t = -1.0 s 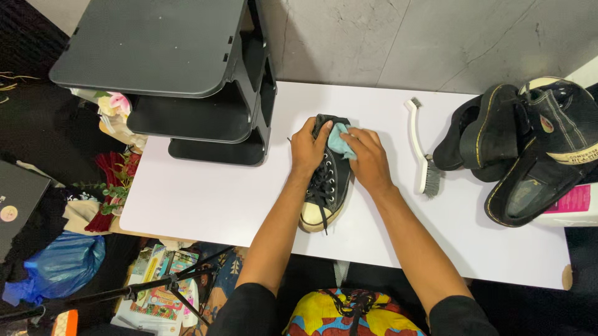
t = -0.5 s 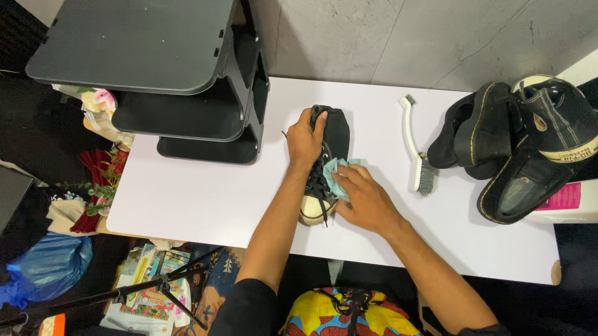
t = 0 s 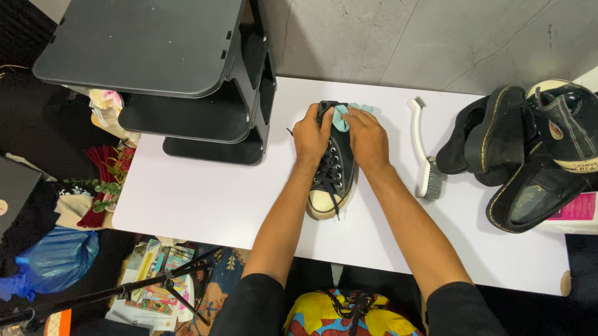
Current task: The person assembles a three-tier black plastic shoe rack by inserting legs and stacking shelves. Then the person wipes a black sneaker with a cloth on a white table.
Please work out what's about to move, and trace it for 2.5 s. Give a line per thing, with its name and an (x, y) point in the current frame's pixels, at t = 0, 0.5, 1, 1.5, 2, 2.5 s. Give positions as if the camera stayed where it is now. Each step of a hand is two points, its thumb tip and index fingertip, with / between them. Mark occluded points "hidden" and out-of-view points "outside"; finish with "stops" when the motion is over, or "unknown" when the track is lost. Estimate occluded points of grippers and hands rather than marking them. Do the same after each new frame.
light blue cloth: (344, 117) (349, 172) (342, 120) (346, 172) (343, 130) (374, 154)
right hand: (351, 125)/(345, 115) (362, 185)/(347, 176) (350, 124)/(343, 118) (362, 181)/(352, 176) (349, 136)/(344, 133) (376, 157)/(375, 150)

